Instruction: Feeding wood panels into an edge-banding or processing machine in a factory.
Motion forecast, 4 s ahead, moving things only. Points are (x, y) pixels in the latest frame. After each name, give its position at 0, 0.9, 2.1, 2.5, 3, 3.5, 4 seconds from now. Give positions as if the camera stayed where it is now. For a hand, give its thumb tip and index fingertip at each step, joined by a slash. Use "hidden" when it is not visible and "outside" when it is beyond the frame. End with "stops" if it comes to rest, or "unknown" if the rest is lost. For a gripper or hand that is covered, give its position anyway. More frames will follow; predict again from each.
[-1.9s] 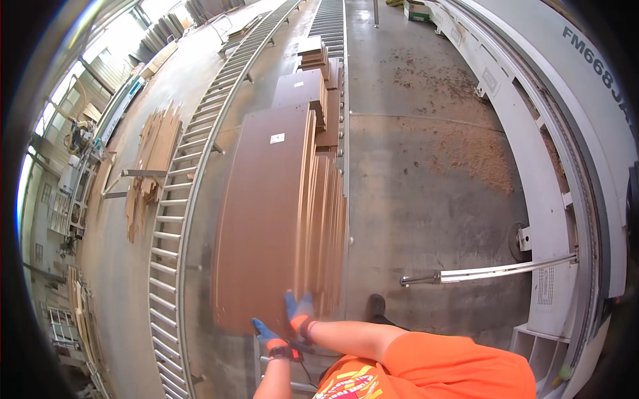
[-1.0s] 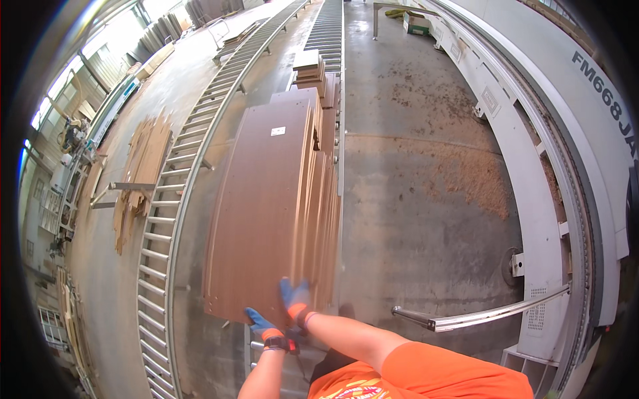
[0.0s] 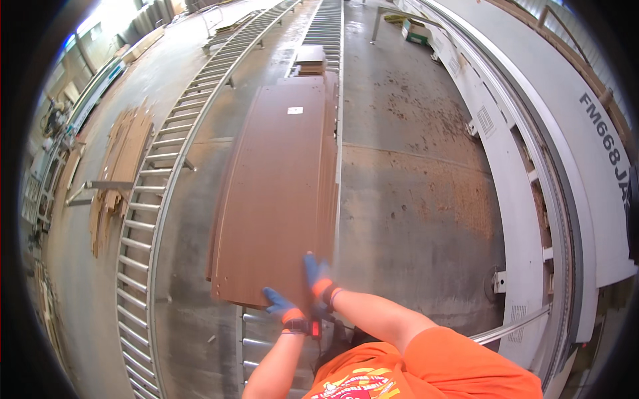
stack of brown wood panels: (278, 180) (300, 128) (303, 80) (585, 230) stops
left hand: (280, 289)/(266, 294) (262, 214)/(266, 228) (281, 140)/(276, 127) (370, 205)/(366, 210) (416, 196)/(409, 195) (376, 236)/(373, 235) (421, 310)/(428, 319)
right hand: (305, 255)/(320, 259) (299, 193)/(310, 202) (425, 31)/(426, 28) (452, 221)/(451, 221) (382, 336)/(380, 337) (358, 369)/(355, 364) (291, 343)/(285, 342)

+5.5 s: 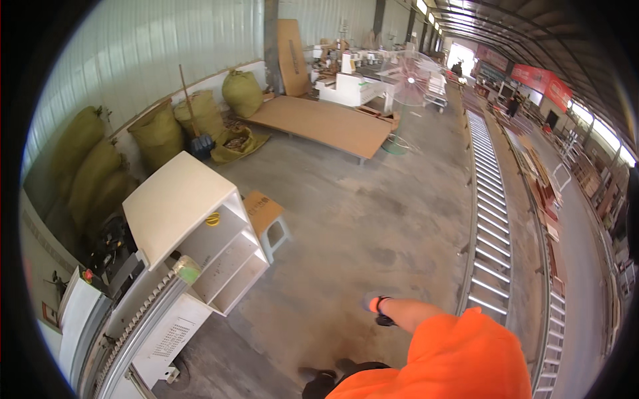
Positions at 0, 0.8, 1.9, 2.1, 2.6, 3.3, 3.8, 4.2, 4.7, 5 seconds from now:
left hand: outside outside (325, 392)/(326, 390) (330, 381)/(333, 379) (333, 375)/(336, 372) (344, 352)/(346, 349) (343, 371)/(347, 369) (326, 394)/(327, 392) (339, 385)/(342, 384) (340, 381)/(343, 379)
right hand: (349, 320)/(353, 320) (245, 327)/(245, 325) (159, 309)/(157, 309) (153, 302)/(148, 302) (156, 328)/(147, 326) (166, 361)/(156, 362) (150, 290)/(139, 277) (152, 286)/(143, 271) (147, 289)/(139, 274) (147, 289)/(138, 275)

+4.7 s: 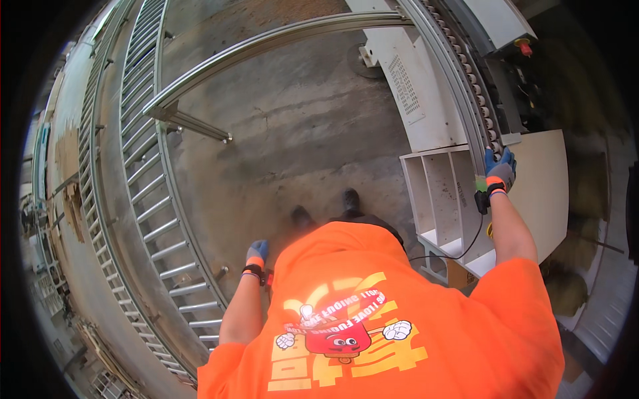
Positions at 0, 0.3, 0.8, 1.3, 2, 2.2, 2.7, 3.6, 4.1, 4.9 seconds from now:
left hand: (265, 242)/(265, 242) (268, 245)/(268, 246) (270, 242)/(269, 244) (270, 239)/(269, 242) (269, 239)/(267, 242) (265, 226)/(263, 226) (308, 178)/(304, 163) (304, 169)/(297, 171) (303, 220)/(300, 215) (278, 216)/(273, 217)

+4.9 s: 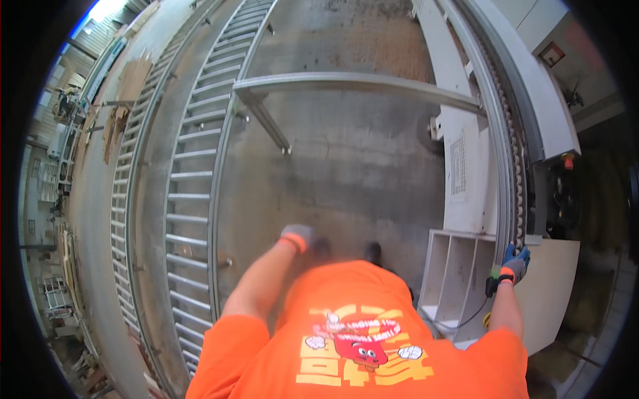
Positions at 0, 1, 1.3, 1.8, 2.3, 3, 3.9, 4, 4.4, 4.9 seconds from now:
left hand: (313, 240)/(307, 239) (304, 248)/(301, 247) (299, 258)/(295, 256) stops

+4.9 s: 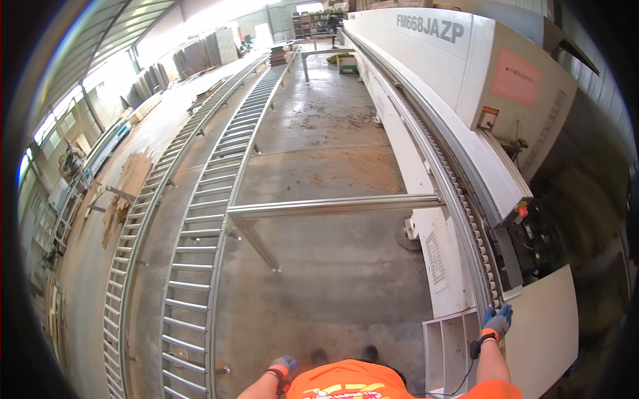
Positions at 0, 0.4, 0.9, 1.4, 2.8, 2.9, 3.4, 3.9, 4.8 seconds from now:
left hand: (296, 363)/(293, 362) (293, 363)/(290, 362) (294, 363)/(291, 362) (296, 363)/(291, 363) (289, 387)/(288, 387) (293, 395)/(292, 396) outside (297, 398)/(293, 397) (326, 391)/(320, 389)
right hand: (492, 308)/(507, 304) (490, 307)/(505, 304) (491, 307)/(505, 304) (491, 307)/(505, 304) (433, 270)/(439, 260) (412, 266)/(418, 256) (413, 260)/(416, 248) (486, 317)/(500, 306) outside

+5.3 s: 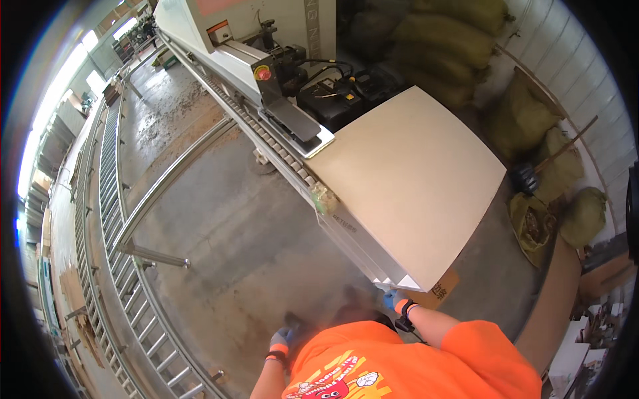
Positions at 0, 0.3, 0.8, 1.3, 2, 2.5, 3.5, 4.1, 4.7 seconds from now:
left hand: (289, 334)/(287, 334) (289, 338)/(285, 340) (272, 344)/(272, 345) (261, 340)/(260, 340) (269, 346)/(267, 348) (272, 346)/(272, 348) (293, 307)/(283, 287) (293, 309)/(286, 294) (270, 358)/(265, 360)
right hand: (381, 296)/(383, 296) (383, 292)/(385, 293) (369, 285)/(370, 285) (368, 293)/(370, 293) (357, 280)/(355, 279) (326, 279)/(322, 276) (268, 282)/(268, 288) (281, 287)/(280, 294) (367, 223)/(369, 192)

